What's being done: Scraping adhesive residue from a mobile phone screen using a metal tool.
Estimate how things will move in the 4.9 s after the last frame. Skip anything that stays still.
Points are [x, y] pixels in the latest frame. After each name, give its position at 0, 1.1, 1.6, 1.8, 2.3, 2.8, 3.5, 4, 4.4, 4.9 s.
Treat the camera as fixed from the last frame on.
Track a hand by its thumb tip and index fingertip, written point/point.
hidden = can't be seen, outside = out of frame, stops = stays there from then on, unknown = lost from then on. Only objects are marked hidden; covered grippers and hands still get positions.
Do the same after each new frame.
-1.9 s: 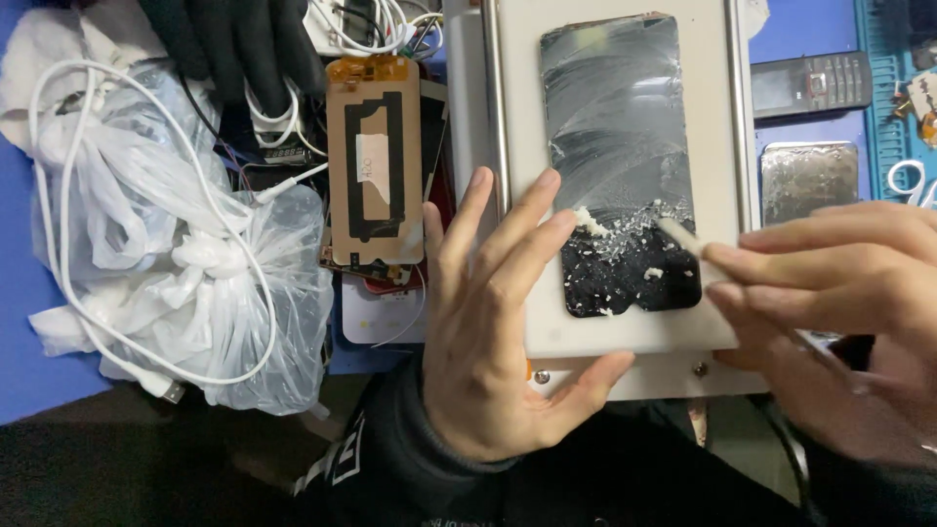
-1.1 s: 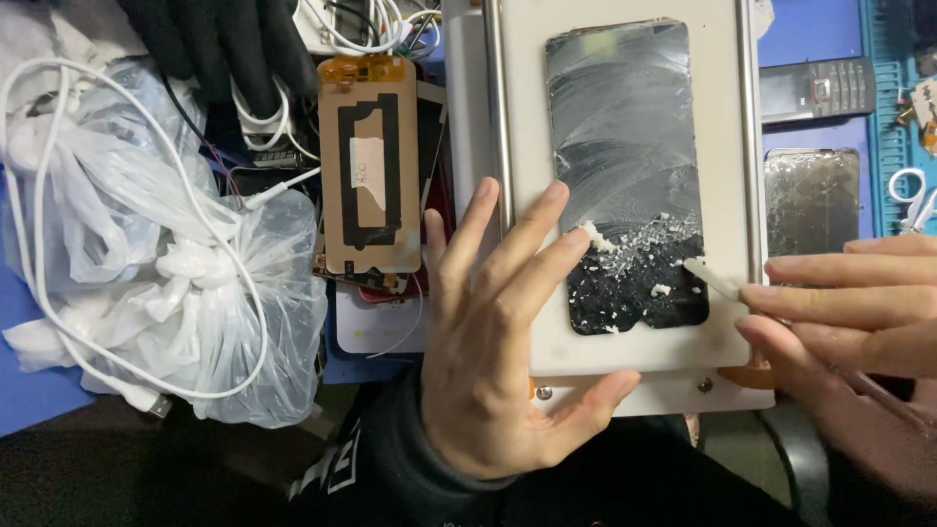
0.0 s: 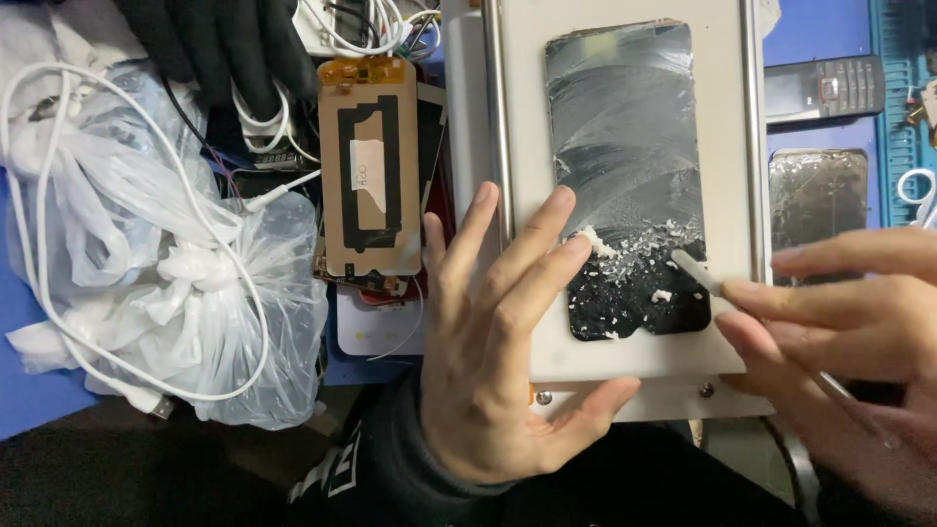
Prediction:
metal scraping tool: [820, 381] [829, 394] [825, 388] [794, 367] [798, 360] [802, 357] [818, 373] [816, 368] [850, 377] [870, 374]
left hand: [633, 376]/[567, 248] [643, 379]/[585, 245] [639, 378]/[576, 248] [639, 376]/[571, 246] [635, 374]/[574, 246] [641, 376]/[579, 245] stops
right hand: [710, 328]/[711, 302] [726, 317]/[768, 325] [717, 313]/[761, 311] [700, 300]/[746, 315] [703, 301]/[750, 302] [711, 292]/[760, 300] [731, 303]/[779, 307] [725, 301]/[779, 311] [730, 313]/[789, 306] [754, 314]/[767, 312]

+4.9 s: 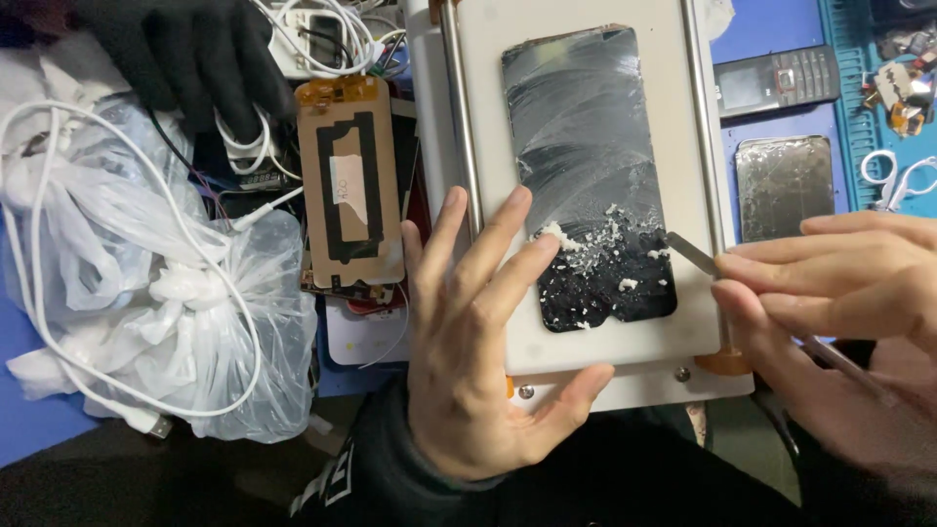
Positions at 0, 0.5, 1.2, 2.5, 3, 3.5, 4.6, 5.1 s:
metal scraping tool: [823, 351] [806, 364] [784, 333] [779, 328] [784, 333] [780, 343] [780, 357] [782, 362]
right hand: [715, 302]/[727, 299] [707, 301]/[724, 293] [690, 263]/[739, 271] [686, 274]/[726, 268] [693, 262]/[727, 255] [691, 275]/[732, 268] [692, 306]/[727, 300] [693, 313]/[715, 302]

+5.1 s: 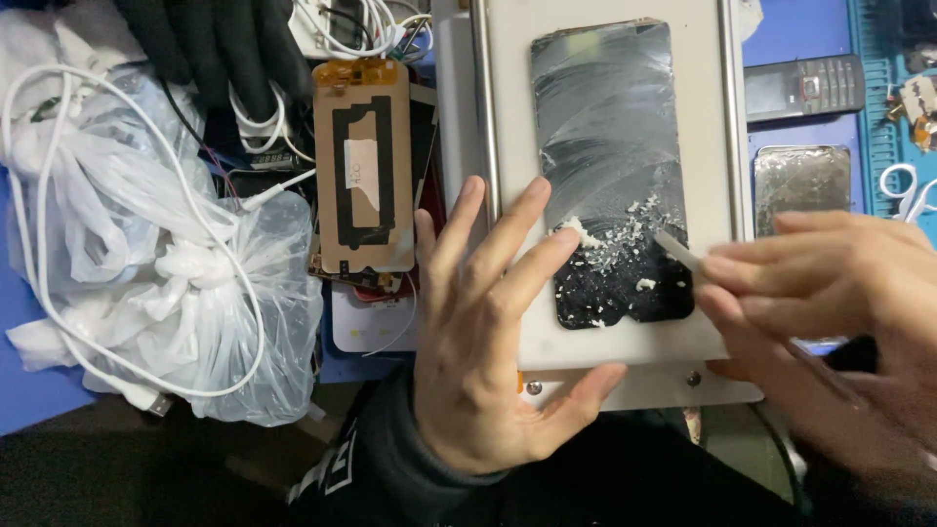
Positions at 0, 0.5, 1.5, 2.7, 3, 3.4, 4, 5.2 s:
metal scraping tool: [807, 363] [815, 358] [801, 355] [812, 361] [796, 338] [822, 360] [789, 351] [791, 376]
right hand: [713, 311]/[739, 300] [723, 314]/[734, 295] [714, 313]/[727, 317] [723, 318]/[709, 326] [723, 307]/[709, 298] [731, 289]/[762, 287] [715, 325]/[694, 307] [714, 283]/[743, 288]

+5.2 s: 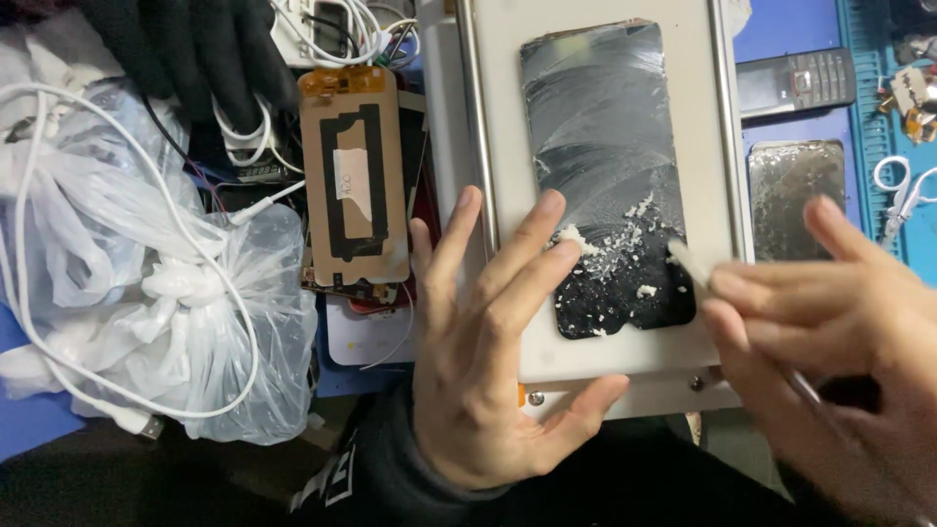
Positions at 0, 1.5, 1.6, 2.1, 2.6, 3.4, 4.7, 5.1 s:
metal scraping tool: [802, 389] [814, 404] [811, 372] [811, 370] [805, 370] [815, 386] [819, 364] [821, 381]
right hand: [720, 291]/[752, 298] [733, 306]/[763, 320] [737, 307]/[736, 315] [736, 305]/[760, 317] [738, 289]/[775, 300] [742, 304]/[749, 310] [743, 285]/[780, 294] [738, 318]/[729, 312]

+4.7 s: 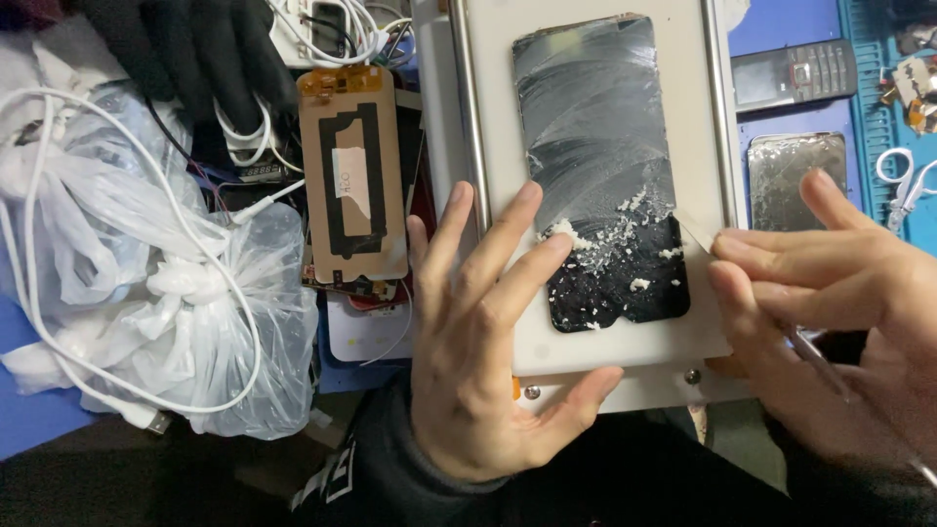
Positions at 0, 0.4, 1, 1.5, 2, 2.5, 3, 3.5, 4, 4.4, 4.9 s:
right hand: [734, 276]/[770, 284] [730, 310]/[721, 304] [731, 266]/[766, 282] [731, 271]/[764, 280] [734, 278]/[730, 271] [734, 276]/[744, 294] [722, 278]/[762, 299] [728, 275]/[768, 293] [733, 279]/[724, 283] [722, 294]/[720, 288] [720, 299]/[712, 289]

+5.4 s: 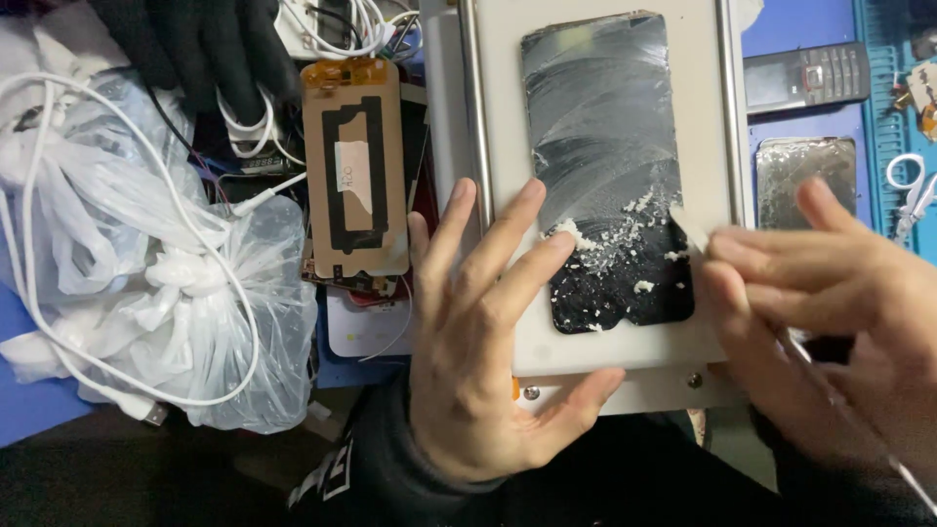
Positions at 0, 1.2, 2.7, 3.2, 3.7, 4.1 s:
metal scraping tool: [801, 357] [805, 369] [830, 385] [823, 372] [817, 363] [805, 324]
left hand: [618, 367]/[552, 241] [620, 372]/[552, 246] [617, 366]/[545, 249] [614, 363]/[546, 247] [599, 364]/[539, 241] [607, 368]/[550, 242]
right hand: [727, 302]/[726, 300] [723, 283]/[756, 287] [752, 298]/[778, 299] [739, 298]/[779, 314] [735, 305]/[763, 296] [724, 265]/[749, 269]

